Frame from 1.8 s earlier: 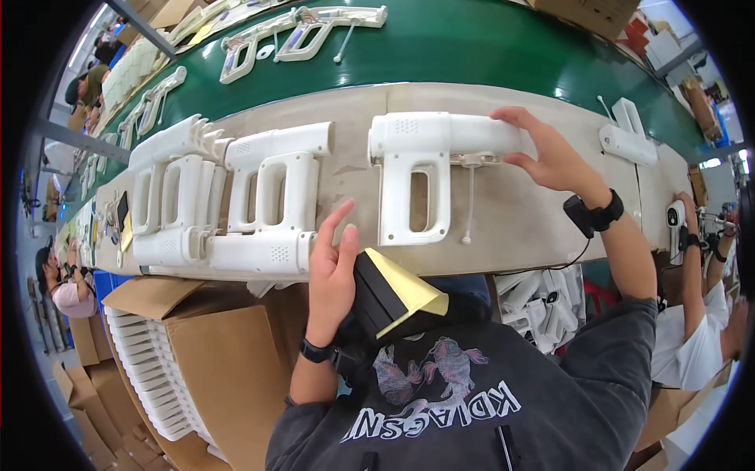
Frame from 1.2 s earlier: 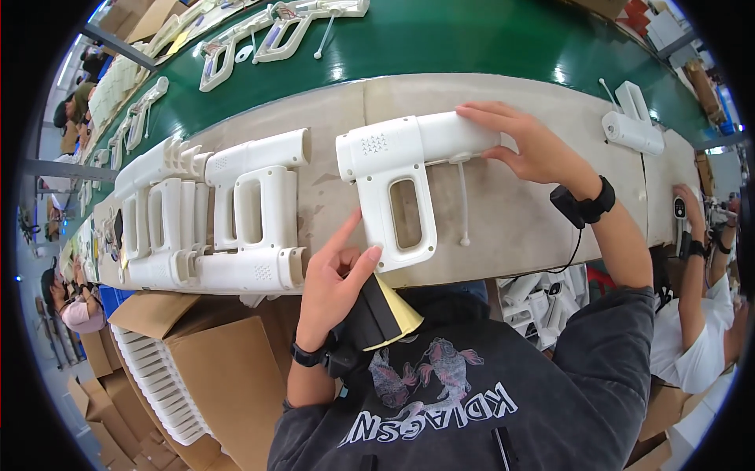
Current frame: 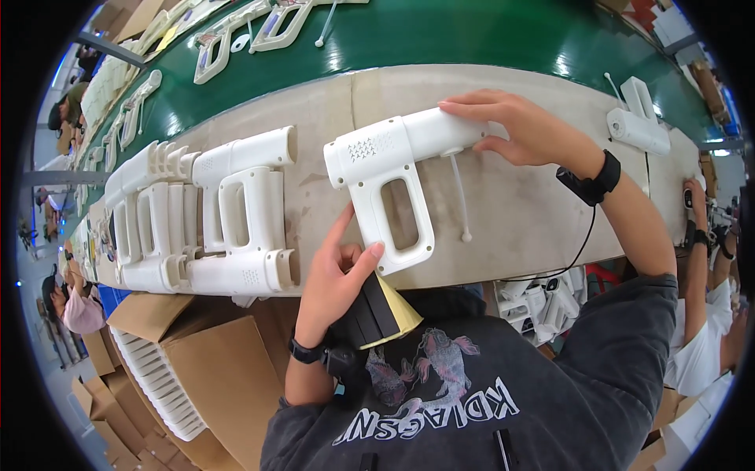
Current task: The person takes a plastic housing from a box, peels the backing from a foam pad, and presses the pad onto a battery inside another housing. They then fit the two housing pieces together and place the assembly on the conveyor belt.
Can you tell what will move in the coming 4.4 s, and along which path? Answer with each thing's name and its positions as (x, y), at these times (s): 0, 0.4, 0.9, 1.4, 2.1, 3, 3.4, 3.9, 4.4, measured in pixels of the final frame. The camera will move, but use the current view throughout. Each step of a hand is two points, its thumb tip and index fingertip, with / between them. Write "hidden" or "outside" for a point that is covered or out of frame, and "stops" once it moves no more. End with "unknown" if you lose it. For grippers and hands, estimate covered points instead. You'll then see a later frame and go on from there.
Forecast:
white plastic sprayer assembly: (395, 165) (402, 199) (429, 304) (480, 297) (656, 205) (665, 234) stops
yellow sheet of black foam pads: (381, 312) (367, 316) (393, 353) (409, 370) (411, 345) (496, 188) (554, 141) (516, 205) (516, 205)
left hand: (377, 247)/(352, 207) (368, 250)/(362, 218) (391, 309)/(383, 277) (415, 316)/(423, 293) (412, 268)/(429, 268) (370, 309)/(352, 256) (227, 378)/(212, 362) (186, 418)/(174, 428) (195, 415)/(166, 416)
right hand: (485, 143)/(442, 104) (477, 157)/(463, 129) (495, 281)/(496, 216) (552, 260)/(546, 227) (672, 244)/(658, 235) (512, 158)/(499, 132) (565, 106)/(546, 71) (434, 146)/(399, 133) (408, 140)/(398, 123)

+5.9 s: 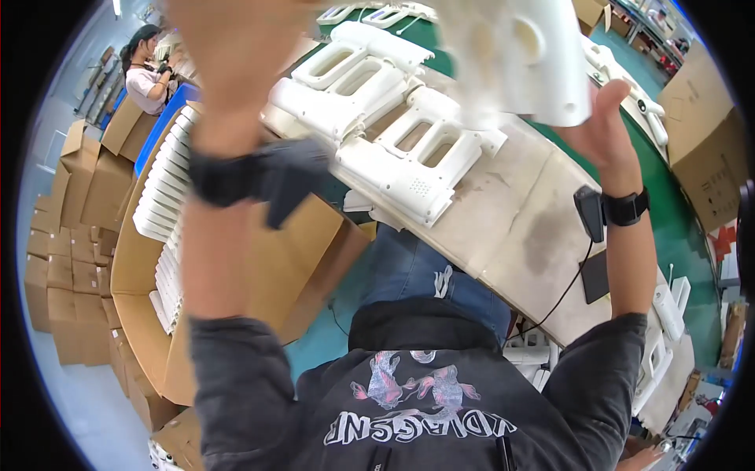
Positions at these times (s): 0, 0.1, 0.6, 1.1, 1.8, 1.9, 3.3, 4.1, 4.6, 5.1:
stack of white housing covers: (513, 53) (520, 44) (453, 86) (462, 103) (443, 88) (443, 88) (423, 95) (418, 100) stops
open white housing with battery: (596, 103) (596, 103) (596, 103) (596, 103) (596, 103) (596, 103) (596, 103) (596, 103) (596, 103) (610, 129)
right hand: (623, 78)/(524, 42) (633, 94)/(545, 63) (527, 82)/(507, 83) (543, 104)/(516, 109) (510, 85)/(493, 90) (510, 86)/(493, 91) (457, 106)/(471, 74) (458, 101)/(462, 60) (537, 120)/(536, 95) (593, 150)/(597, 138)

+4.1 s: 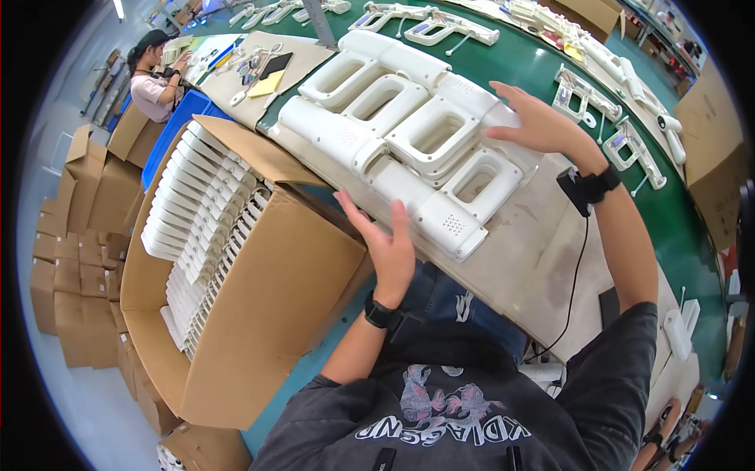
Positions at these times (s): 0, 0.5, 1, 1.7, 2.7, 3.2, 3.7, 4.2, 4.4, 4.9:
yellow sheet of black foam pads: (610, 306) (610, 306) (610, 306) (580, 328) (516, 268) (506, 281) (494, 306) (507, 301) (509, 299) (516, 277)
open white housing with battery: (631, 151) (631, 151) (635, 157) (650, 170) (570, 252) stops
small black foam pad: hidden hidden hidden hidden hidden (531, 331) (536, 338) (592, 258) (590, 236) (589, 236)
small black foam pad: hidden hidden hidden hidden hidden hidden hidden (507, 338) (512, 336) (533, 290)
left hand: (400, 201)/(345, 190) (433, 248)/(409, 221) (599, 310)/(606, 274) (559, 326)/(558, 306) (484, 304)/(485, 268) (499, 348)/(503, 312) (494, 347)/(495, 310) (493, 330)/(495, 295) (499, 326)/(498, 293) (514, 288)/(505, 265)
right hand: (492, 133)/(496, 84) (570, 156)/(569, 127) (615, 176)/(620, 162) (634, 188)/(638, 180) (560, 303)/(566, 278) (525, 346)/(537, 305) (527, 353)/(532, 322) (584, 272)/(588, 258) (589, 243)/(592, 229) (545, 303)/(551, 284)

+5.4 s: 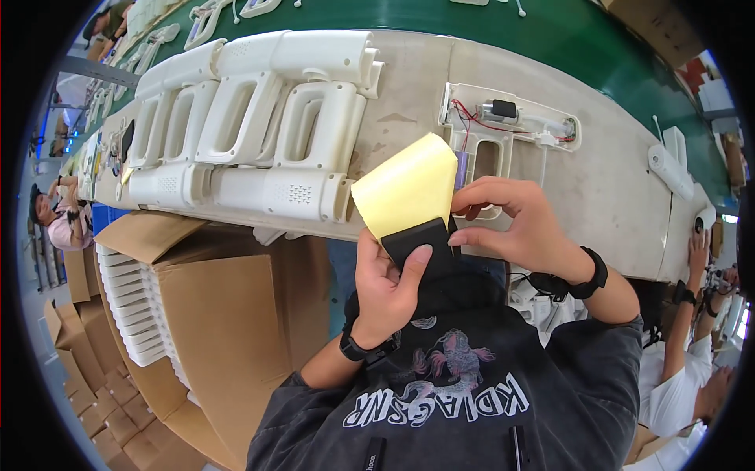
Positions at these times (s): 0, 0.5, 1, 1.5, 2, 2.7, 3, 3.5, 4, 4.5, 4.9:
yellow sheet of black foam pads: (409, 212) (389, 240) (410, 262) (421, 303) (364, 315) (373, 305) (415, 245) (428, 251) (435, 259) (437, 259) (441, 255)
white vented housing cover: (164, 100) (164, 100) (164, 100) (164, 100) (160, 101) (486, 77) (510, 128) (509, 126) (503, 126) (499, 125) (502, 120)
small black foam pad: (454, 235) (470, 225) (461, 172) (462, 170) (462, 170) (462, 170) hidden hidden hidden hidden hidden
left hand: (427, 250)/(396, 213) (427, 274)/(385, 231) (434, 295)/(395, 241) (414, 309)/(402, 262) (355, 295)/(358, 277) (356, 262)/(355, 268) (426, 173)/(408, 128) (449, 179)/(424, 122) (451, 191)/(419, 126) (447, 193)/(417, 129) (453, 189)/(418, 124)
right hand: (458, 241)/(455, 208) (474, 242)/(466, 208) (466, 184)/(457, 158) (350, 61)/(331, 16) (217, 73)/(207, 37) (584, 98)/(563, 33) (571, 142)/(559, 87) (568, 145)/(562, 94) stops

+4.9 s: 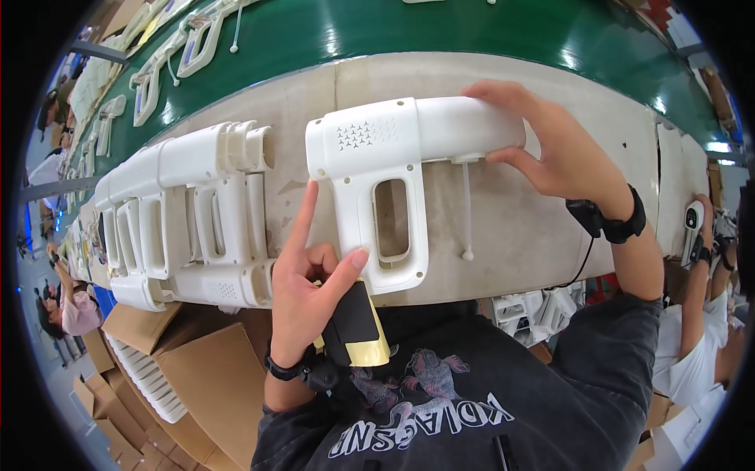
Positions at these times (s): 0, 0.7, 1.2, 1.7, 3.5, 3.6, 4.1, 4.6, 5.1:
yellow sheet of black foam pads: (356, 325) (360, 323) (286, 222) (264, 196) (350, 214) (361, 221) (345, 314) (354, 328) (344, 352)
open white housing with battery: (399, 177) (400, 173) (410, 165) (434, 159) (671, 155) (676, 174) stops
open white housing with battery: outside outside outside outside outside outside outside outside (379, 171)
white vented housing cover: (389, 164) (391, 161) (399, 162) (428, 154) (671, 153) (676, 170) stops
left hand: (358, 253)/(311, 187) (363, 251)/(316, 186) (230, 175)/(235, 167) (400, 143)/(391, 99) (357, 236)/(292, 172) (360, 239)/(298, 177) (336, 332)/(290, 275) (356, 353)/(304, 272) (341, 372)/(290, 302)
right hand: (500, 154)/(469, 94) (496, 149)/(463, 92) (507, 146)/(475, 91) (504, 121)/(486, 84) (666, 168)/(676, 164) (657, 150)/(666, 142) (486, 8)/outside (472, 44)/(469, 28) (397, 260)/(392, 249)

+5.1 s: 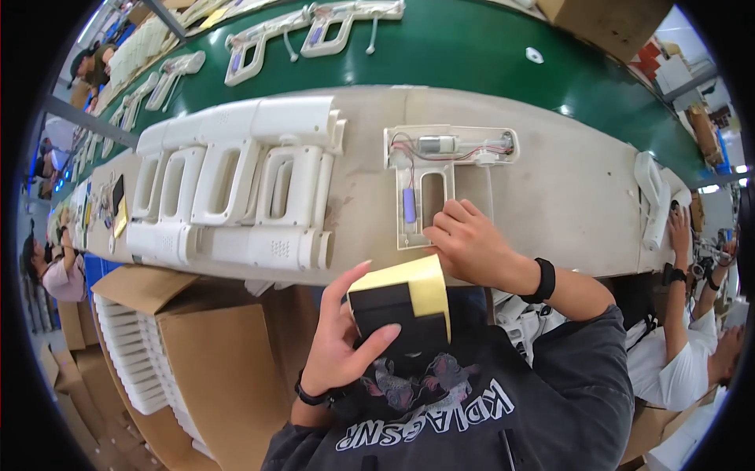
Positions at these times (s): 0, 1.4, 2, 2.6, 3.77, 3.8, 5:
yellow sheet of black foam pads: (401, 309) (410, 311) (399, 294) (376, 304) (390, 301) (393, 300) (373, 351)
white vented housing cover: (236, 160) (236, 160) (236, 160) (236, 160) (236, 160) (236, 160) (252, 128)
small black foam pad: hidden hidden (416, 279) (410, 268) (406, 201) stops
left hand: (394, 330)/(355, 258) (403, 328)/(385, 269) (414, 311)/(373, 253) (403, 309)/(362, 255) (408, 313)/(372, 253) (411, 314)/(377, 253) (342, 298)/(354, 304)
right hand: (436, 248)/(435, 236) (446, 148)/(438, 133) (409, 298)/(405, 269) (419, 279)/(405, 261) (416, 203)/(415, 195) (416, 204)/(416, 195) (339, 113)/(310, 59)

